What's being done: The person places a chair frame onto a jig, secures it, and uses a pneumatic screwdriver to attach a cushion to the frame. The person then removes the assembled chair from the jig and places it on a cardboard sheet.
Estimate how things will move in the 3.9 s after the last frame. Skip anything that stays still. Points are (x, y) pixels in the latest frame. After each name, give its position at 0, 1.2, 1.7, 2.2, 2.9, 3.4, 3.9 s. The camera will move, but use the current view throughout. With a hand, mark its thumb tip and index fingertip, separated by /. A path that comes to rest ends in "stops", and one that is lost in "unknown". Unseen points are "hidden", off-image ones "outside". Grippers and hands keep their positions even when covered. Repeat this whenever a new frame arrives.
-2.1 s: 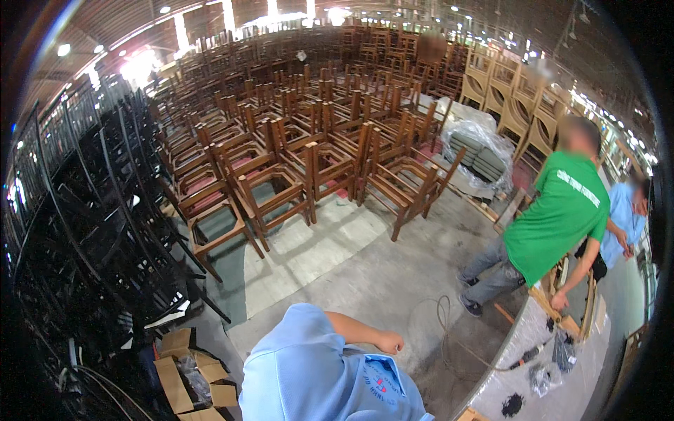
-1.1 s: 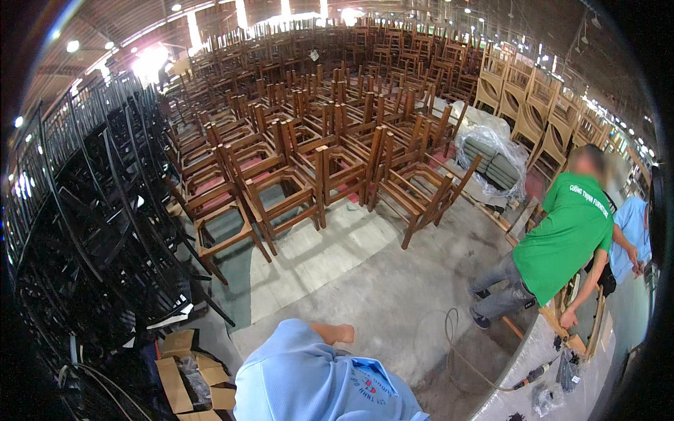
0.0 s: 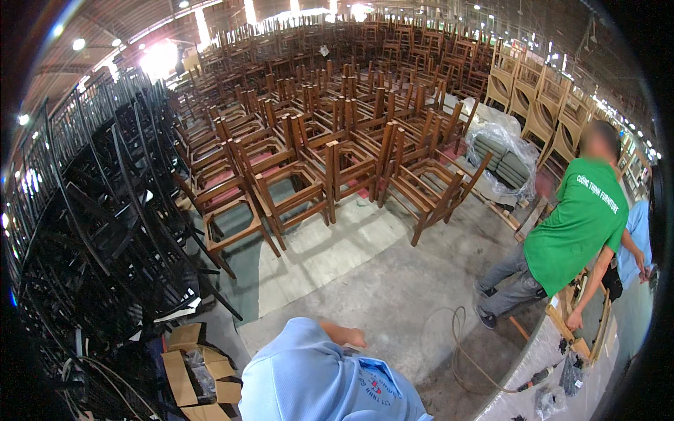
grey-green cushion: hidden (594, 315) (594, 315) (594, 315) (549, 373) outside outside
left hand: (366, 348)/(359, 346) (363, 345)/(355, 345) (363, 344)/(353, 345) (360, 343)/(359, 342) (459, 352)/(457, 364) (446, 382)/(443, 387) outside
right hand: (486, 398)/(483, 400) (489, 408)/(487, 407) outside outside (530, 411)/(534, 406) outside outside

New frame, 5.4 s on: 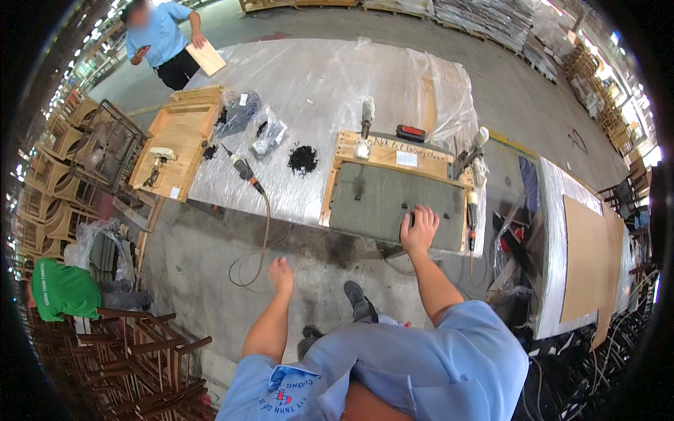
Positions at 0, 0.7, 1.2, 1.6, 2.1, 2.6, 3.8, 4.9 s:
brown wooden chair frame: (155, 352) (155, 352) (155, 352) (155, 352) (153, 354) (162, 354) (234, 371) (370, 283)
left hand: (284, 259)/(278, 258) (277, 357)/(280, 358) (253, 387)/(258, 386) (201, 390)/(204, 391) (137, 342)/(133, 338) (142, 335)/(144, 336) (181, 328)/(179, 317) (291, 250)/(292, 261)
right hand: (407, 218)/(413, 213) (351, 250)/(357, 237) (233, 297)/(239, 294) (187, 345)/(192, 342) (184, 355)/(194, 356) (180, 353)/(180, 357) outside/(273, 420) (442, 313)/(433, 318)

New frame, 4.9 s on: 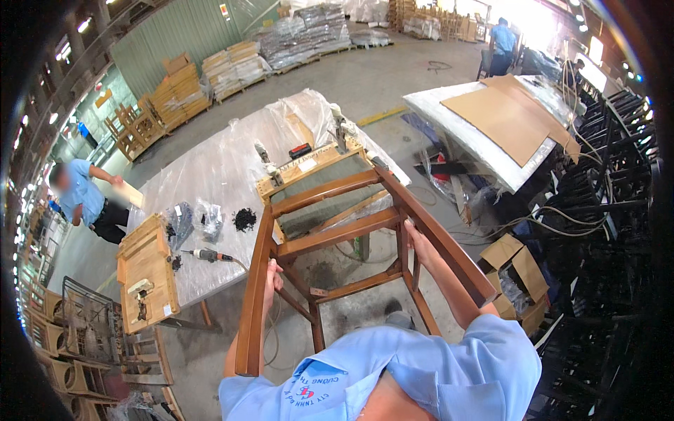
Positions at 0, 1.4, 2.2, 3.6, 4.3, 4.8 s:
brown wooden chair frame: (342, 247) (348, 233) (340, 234) (345, 226) (348, 233) (349, 232)
left hand: (271, 260)/(278, 271) (287, 243)/(295, 253) (292, 238)/(297, 248) (286, 248)/(294, 257) (297, 260)/(305, 267) (302, 262)/(307, 266)
right hand: (406, 221)/(406, 232) (377, 203)/(381, 207) (358, 183)/(356, 185) (405, 176)/(399, 189) (410, 185)/(403, 196) (411, 187)/(407, 199)

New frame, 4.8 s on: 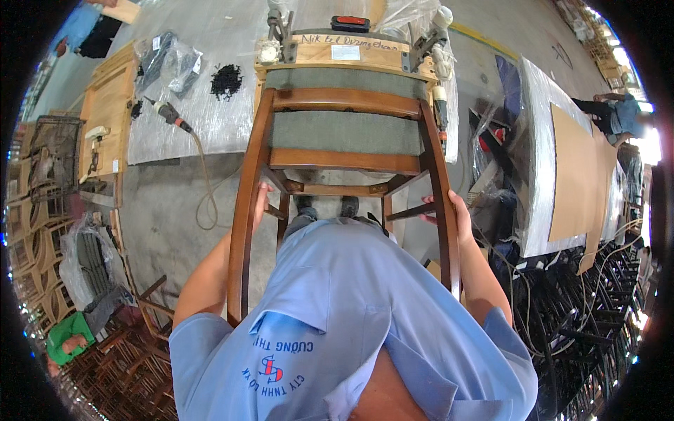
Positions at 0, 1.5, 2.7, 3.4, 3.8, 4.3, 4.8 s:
toggle clamp with white-wrapped handle: (276, 29) (276, 29) (296, 43) (296, 54) (292, 49) (276, 52) (276, 52)
left hand: (265, 186)/(270, 190) (280, 120)/(287, 133) (283, 125)/(289, 136) (282, 118)/(289, 132) (279, 113)/(286, 128) (275, 112)/(275, 129) (275, 137)/(265, 150)
right hand: (450, 190)/(435, 196) (307, 88)/(316, 60) (280, 1)/(297, 9) (283, 13)/(293, 21) (292, 27)/(311, 33) (414, 144)/(419, 153) (414, 142)/(419, 157)

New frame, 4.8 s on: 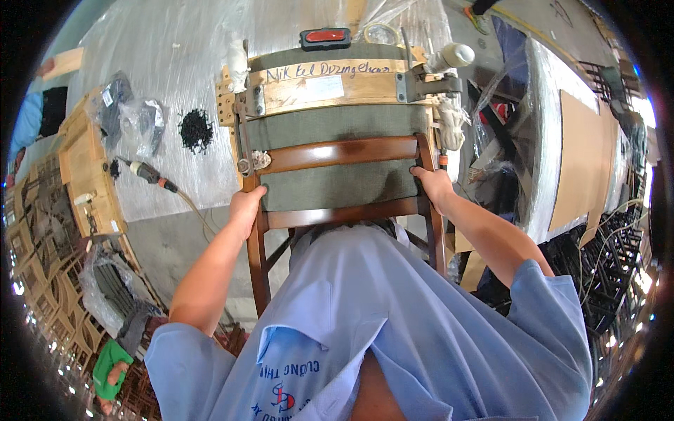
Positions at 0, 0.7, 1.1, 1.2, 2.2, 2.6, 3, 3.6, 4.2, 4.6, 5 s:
brown wooden chair frame: (339, 210) (338, 217) (342, 218) (341, 214) (329, 200) (325, 201) (324, 205) (333, 194) (338, 192) stops
toggle clamp with white-wrapped handle: (440, 84) (440, 84) (440, 84) (440, 84) (421, 79) (396, 76) (378, 72) (420, 156) stops
left hand: (265, 187)/(258, 195) (264, 201)/(258, 213) (265, 195)/(259, 200) (265, 194)/(258, 199) outside (422, 11)/outside (393, 10)/(375, 8) (220, 153)/(207, 154) (256, 159)/(243, 157) (258, 162)/(238, 162) (261, 176)/(247, 172)
right hand: (412, 171)/(418, 180) (414, 187)/(427, 185) (412, 183)/(419, 179) (412, 182)/(419, 180) (405, 169)/(410, 175) (404, 167)/(410, 173) (403, 170)/(407, 174) (410, 158)/(420, 157) (412, 160)/(409, 159) stops

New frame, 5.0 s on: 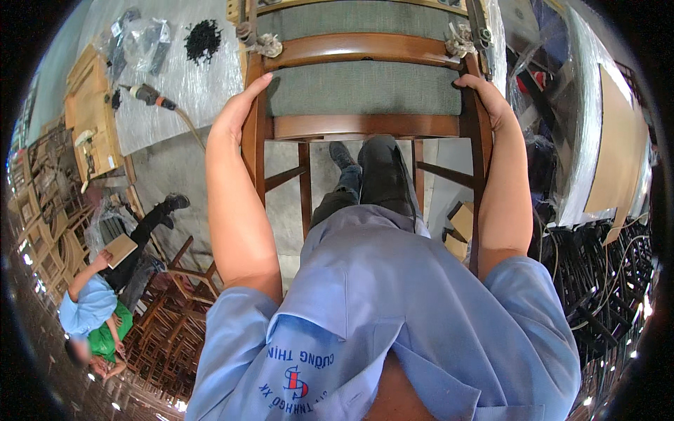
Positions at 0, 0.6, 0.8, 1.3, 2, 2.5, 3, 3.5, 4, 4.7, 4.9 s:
pneumatic screwdriver with long bit: hidden hidden hidden hidden hidden hidden hidden (488, 68) (493, 61) (474, 298) (438, 321)
small black screws: hidden hidden hidden hidden hidden hidden (204, 71) (205, 95) (220, 79) (221, 76) (239, 54)
left hand: (270, 76)/(256, 86) (268, 81)/(263, 89) (268, 82)/(262, 86) (274, 80)/(272, 86) (271, 80)/(267, 87) (218, 68)/(209, 71) (218, 74)/(213, 78) (198, 93)/(202, 92) (222, 75)/(218, 84) (215, 69)/(219, 72) (231, 55)/(236, 53)
right hand: (456, 79)/(453, 83) (456, 87)/(458, 87) (455, 82)/(459, 77) (459, 85)/(466, 81) (454, 80)/(460, 74) (458, 85)/(463, 80) (457, 93)/(455, 91) (489, 65)/(502, 69) (490, 55)/(493, 56) (456, 312)/(460, 277) (421, 330)/(428, 306)

